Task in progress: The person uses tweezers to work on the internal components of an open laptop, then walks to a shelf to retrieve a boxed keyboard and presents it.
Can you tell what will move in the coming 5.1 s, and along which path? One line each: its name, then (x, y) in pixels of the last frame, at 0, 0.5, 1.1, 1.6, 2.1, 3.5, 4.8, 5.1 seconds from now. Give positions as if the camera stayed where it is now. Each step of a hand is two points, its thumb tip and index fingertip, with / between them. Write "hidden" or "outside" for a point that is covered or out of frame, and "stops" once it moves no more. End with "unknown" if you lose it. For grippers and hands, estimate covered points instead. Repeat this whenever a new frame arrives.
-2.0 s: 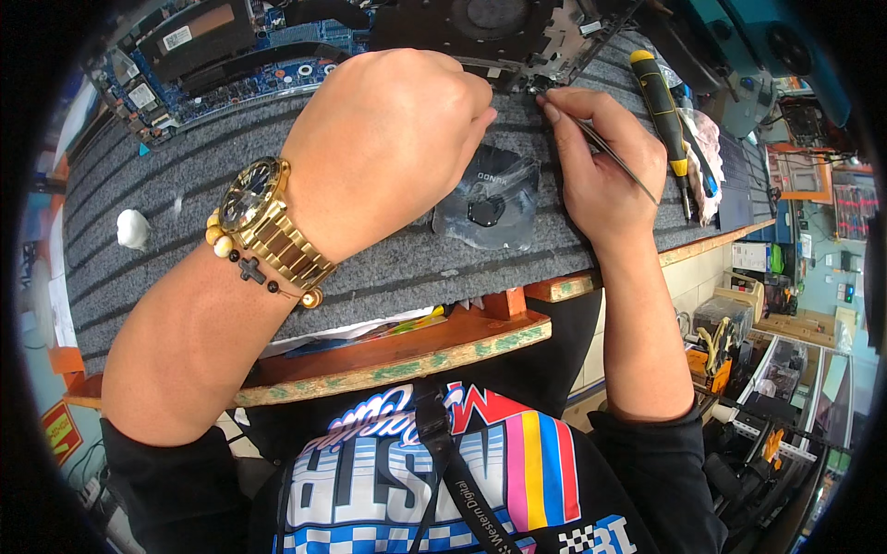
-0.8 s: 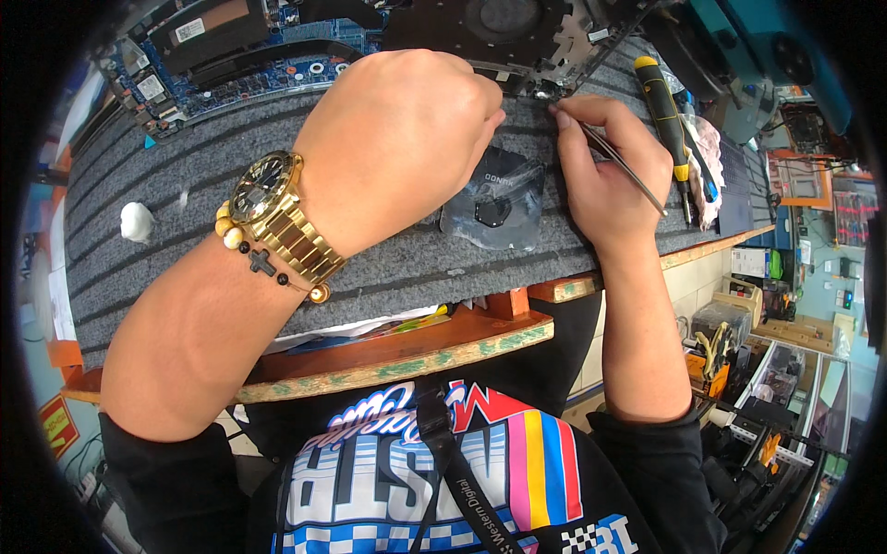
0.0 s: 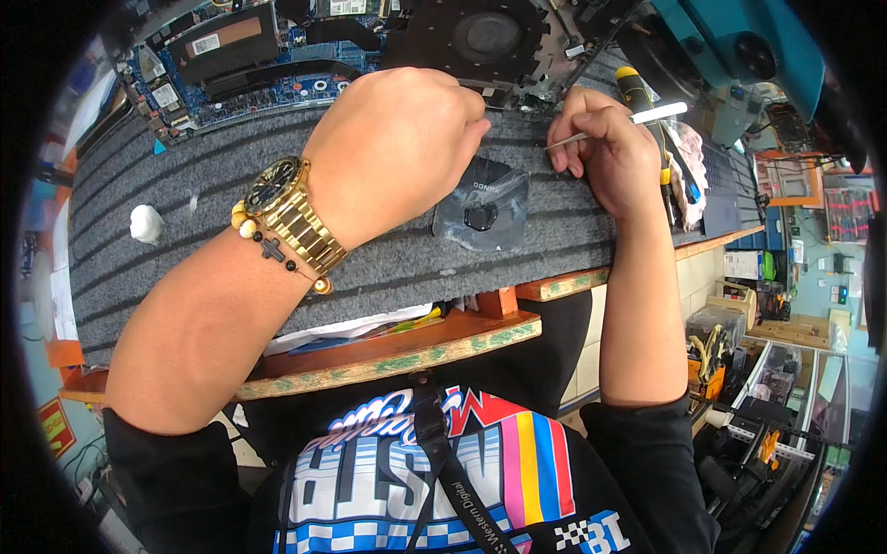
metal tweezers: (617, 126) (624, 121) (669, 153) hidden hidden hidden hidden hidden
left hand: (476, 125)/(461, 123) (474, 126)/(460, 122) (478, 126)/(461, 124) (468, 130)/(450, 130) (472, 130)/(458, 128) (454, 133)/(442, 127) (319, 216)/(308, 196) (119, 400)/(109, 390)
right hand: (586, 114)/(567, 134) (583, 113)/(565, 132) (622, 148)/(612, 151) (540, 123)/(541, 115) (535, 114)/(514, 96) (531, 107)/(513, 89) (575, 126)/(574, 125) (558, 132)/(561, 136)

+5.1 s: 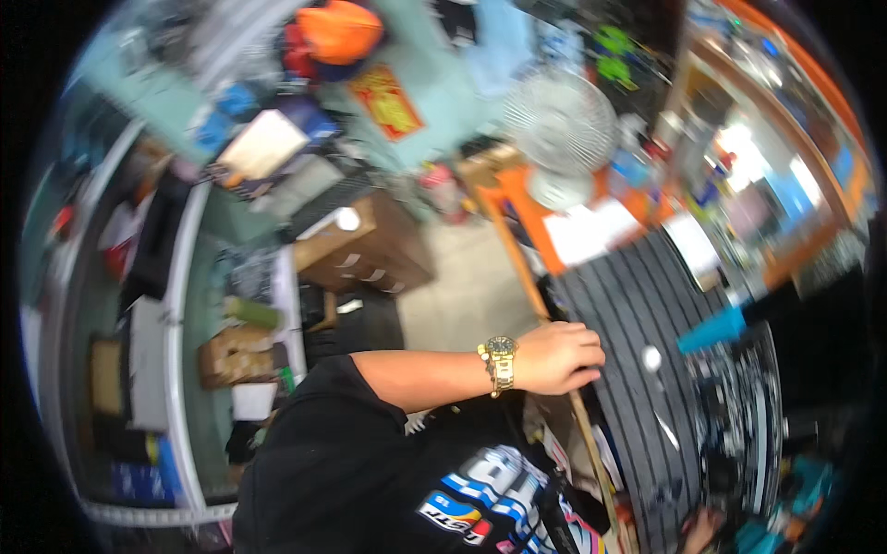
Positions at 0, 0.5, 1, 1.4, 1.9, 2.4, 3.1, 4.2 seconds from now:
keyboard and box in a gray plastic bag: hidden (66, 223) (87, 201) (82, 202) (87, 179) (83, 203) (82, 197) (89, 185)
left hand: (590, 372)/(591, 359) (165, 182)/(161, 188) (98, 206)/(69, 219) (83, 216)/(71, 219) (85, 194)/(69, 199) (74, 224)/(76, 222) (75, 226)/(77, 224) (76, 204)/(81, 197)
right hand: (700, 519)/(698, 522) (655, 464)/(660, 454) (637, 487)/(643, 480) (622, 511)/(628, 507) (627, 517)/(632, 514) (624, 517)/(629, 515) (610, 530)/(615, 530) (606, 542)/(609, 543)

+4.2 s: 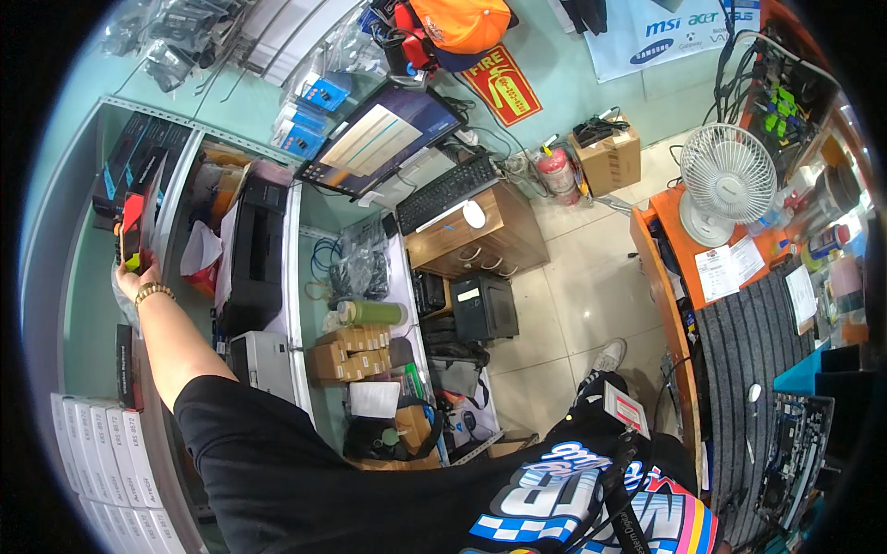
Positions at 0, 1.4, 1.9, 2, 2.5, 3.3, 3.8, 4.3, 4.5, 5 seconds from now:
keyboard and box in a gray plastic bag: (132, 235) (471, 237) (776, 415) (774, 408) (780, 385) hidden hidden hidden hidden hidden
left hand: (122, 258)/(125, 248) (241, 230)/(253, 184) (643, 359)/(672, 313) (645, 370)/(680, 327) (693, 446)/(694, 455) (612, 187)/(638, 186) unknown
right hand: (686, 527)/(687, 527) (777, 497)/(802, 409) (817, 429)/(798, 383) (813, 449)/(799, 398) (809, 471)/(808, 420) unknown

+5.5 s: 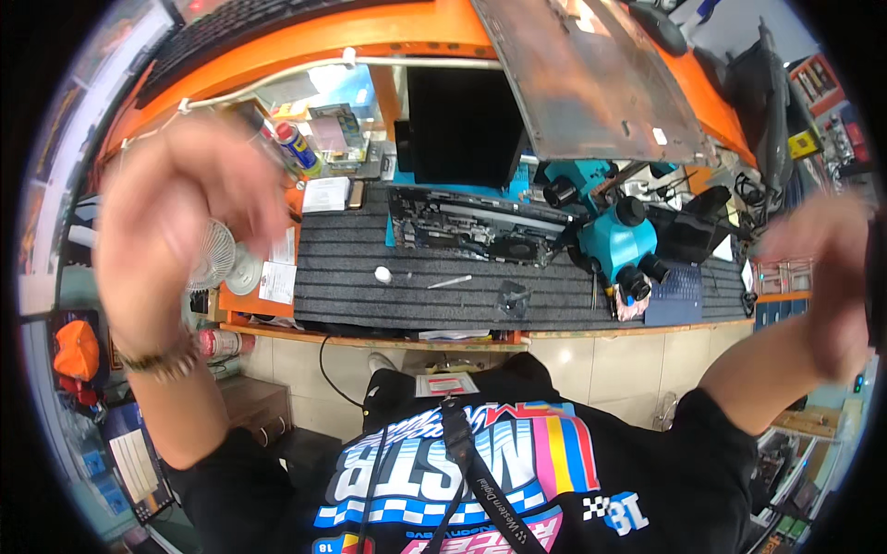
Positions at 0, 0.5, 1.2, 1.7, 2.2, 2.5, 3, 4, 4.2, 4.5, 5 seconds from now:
metal tweezers: (593, 294) (593, 294) hidden hidden (611, 292) (608, 294) (600, 291) (536, 340) (546, 326) (551, 341) (551, 338)
blue and black utility knife: hidden hidden (617, 293) (617, 293) (617, 293) (617, 293) (617, 293) (617, 293) (621, 282) (626, 268) (629, 272)
left hand: (181, 217)/(261, 160) (329, 478)/(365, 456) (430, 472)/(442, 458) (426, 489)/(446, 463) (453, 272)/(446, 267) (453, 274)/(449, 267) (446, 272)/(444, 267) (529, 309)/(541, 322) (538, 323)/(540, 341) (540, 338)/(544, 346) (541, 336)/(543, 337)
right hand: (850, 314)/(827, 200) (593, 321)/(598, 318) (594, 277)/(602, 276) (583, 281)/(591, 292) (601, 284)/(602, 282) (608, 282)/(608, 280) (594, 280)/(594, 273) (516, 352)/(536, 320) (597, 307)/(618, 285) (619, 275)/(627, 268) (635, 282)/(637, 280)

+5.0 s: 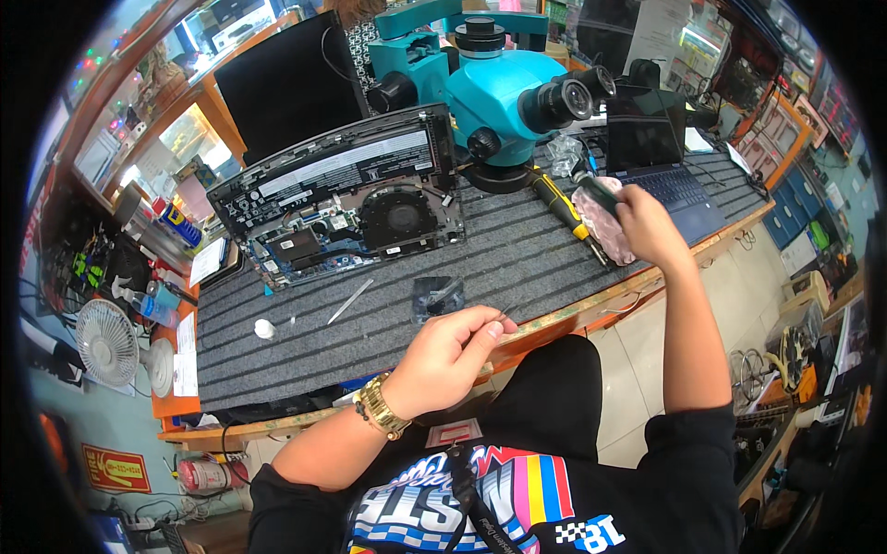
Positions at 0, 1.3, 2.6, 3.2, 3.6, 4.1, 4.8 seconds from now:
metal tweezers: (503, 316) (507, 301) (524, 299) (531, 298) (526, 297) (523, 299) (510, 337)
blue and black utility knife: (603, 198) (584, 312) (591, 312) (601, 310) (595, 313) (597, 302) (581, 298)
left hand: (498, 328)/(509, 335) (497, 319)/(492, 322) (510, 311)/(527, 342) (523, 321)/(538, 340) (523, 321)/(539, 338) (513, 315)/(509, 313) (501, 307)/(524, 359)
right hand: (618, 206)/(621, 205) (594, 327)/(594, 313) (599, 338)/(598, 297) (610, 335)/(609, 295) (610, 337)/(608, 298) (613, 328)/(608, 291) (591, 328)/(591, 287)

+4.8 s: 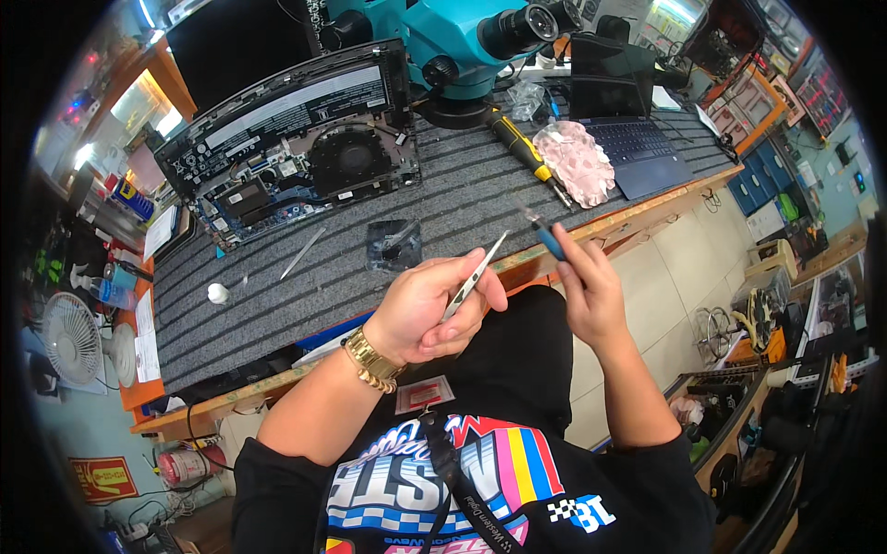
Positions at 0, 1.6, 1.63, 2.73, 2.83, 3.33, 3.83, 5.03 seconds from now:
metal tweezers: (474, 277) (317, 226) (318, 227) (404, 236) (399, 234) (390, 250) (411, 278) (423, 266)
metal tweezers: (302, 253) (302, 253) (302, 253) (435, 271) (436, 275) (445, 293) (436, 263) (450, 257)
blue and black utility knife: (547, 238) (542, 238) (543, 239) (501, 255) (506, 251) (521, 243) (522, 266) (531, 257)
left hand: (463, 246)/(490, 299) (309, 250)/(296, 255) (310, 251)/(296, 257) (430, 244)/(428, 253) (426, 242)/(426, 251) (425, 266)/(427, 262) (431, 277)/(432, 285) (439, 277)/(432, 289)
right hand: (559, 271)/(558, 227) (561, 260)/(548, 225) (562, 261)/(550, 226) (473, 306)/(472, 297) (478, 304)/(475, 296) (499, 286)/(500, 287) (530, 287)/(537, 274) (538, 285)/(548, 275)

